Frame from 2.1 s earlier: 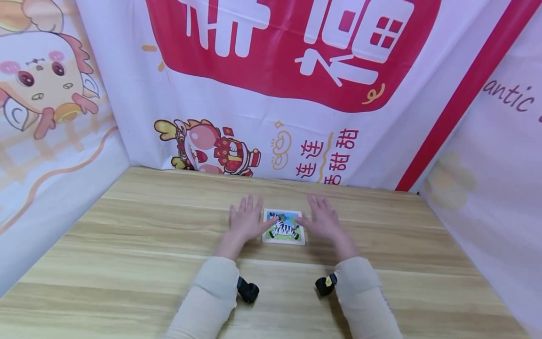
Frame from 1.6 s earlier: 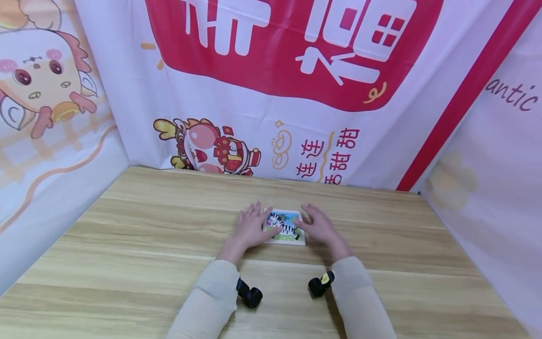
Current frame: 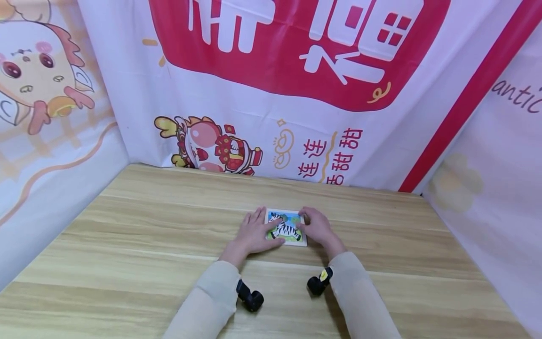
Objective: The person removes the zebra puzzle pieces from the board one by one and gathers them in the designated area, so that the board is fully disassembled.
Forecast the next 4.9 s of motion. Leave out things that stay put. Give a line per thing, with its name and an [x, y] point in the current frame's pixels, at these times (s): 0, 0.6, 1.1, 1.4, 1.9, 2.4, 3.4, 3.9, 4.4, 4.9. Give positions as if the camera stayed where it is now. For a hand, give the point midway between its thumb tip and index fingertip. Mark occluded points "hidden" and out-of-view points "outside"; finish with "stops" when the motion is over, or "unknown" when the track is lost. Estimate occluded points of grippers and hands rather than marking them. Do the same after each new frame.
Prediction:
blue and green corner puzzle piece: [296, 218] [297, 217] [296, 216] [297, 217] [298, 215] [310, 208] [353, 212] [361, 219] stops
right hand: [293, 219] [293, 217] [294, 214] [294, 215] [297, 212] [310, 208] [351, 212] [359, 219] stops

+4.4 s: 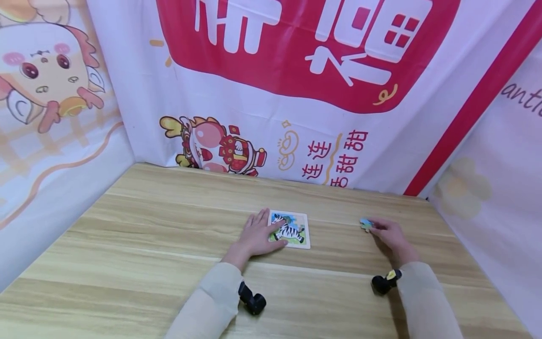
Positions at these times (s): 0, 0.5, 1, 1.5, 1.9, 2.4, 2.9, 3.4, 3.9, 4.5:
right hand: [365, 223] [363, 223] [362, 223] [362, 222] [362, 215] [330, 206] [302, 209] [289, 217] stops

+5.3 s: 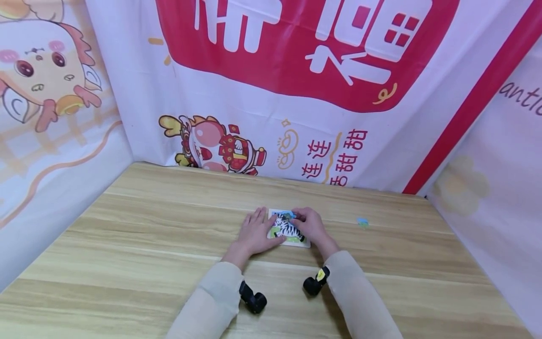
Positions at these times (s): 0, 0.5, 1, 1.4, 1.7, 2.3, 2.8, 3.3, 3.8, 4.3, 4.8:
blue puzzle piece with zebra mane: [290, 216] [294, 214] [306, 210] [322, 209] [335, 209] [350, 214] [351, 217] [348, 220] stops
right hand: [287, 215] [291, 213] [304, 210] [322, 209] [335, 210] [348, 214] stops

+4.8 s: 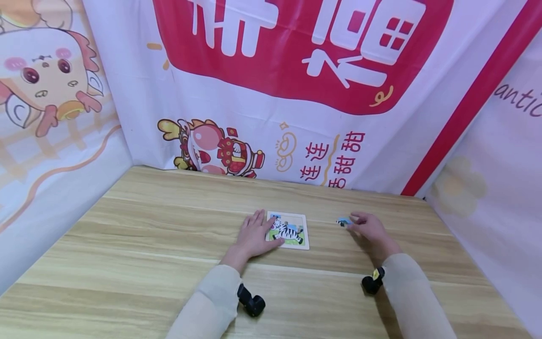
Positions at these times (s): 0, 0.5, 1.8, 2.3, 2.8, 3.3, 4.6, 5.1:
blue corner puzzle piece with zebra head: [276, 218] [276, 218] [276, 218] [276, 220] [276, 219] [276, 219] [279, 215] [301, 210]
right hand: [345, 219] [335, 210] [278, 220] [276, 222] [275, 221] [274, 220] [278, 214] [299, 209]

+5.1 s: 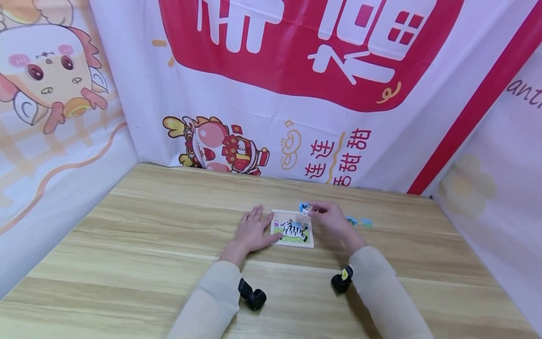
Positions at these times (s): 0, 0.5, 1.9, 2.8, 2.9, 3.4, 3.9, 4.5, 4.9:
blue corner puzzle piece with zebra head: [306, 208] [328, 209] [331, 218] stops
right hand: [303, 208] [326, 209] [329, 216] [327, 215] [327, 215] [328, 216] [330, 213] [311, 217] [303, 226]

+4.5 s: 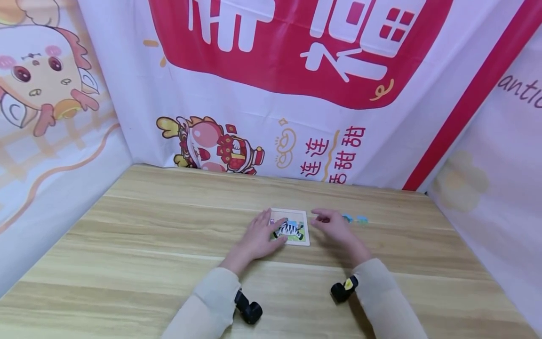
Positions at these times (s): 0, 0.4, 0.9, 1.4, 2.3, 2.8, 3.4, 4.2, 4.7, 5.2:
puzzle piece with striped zebra rump: [297, 226] [297, 226] [297, 227] [297, 226] [298, 225] [314, 220] [343, 222] [372, 234] [367, 238] [365, 239]
right hand: [307, 216] [298, 224] [296, 226] [296, 224] [297, 223] [312, 219] [342, 221] [372, 233] [367, 236] [365, 237]

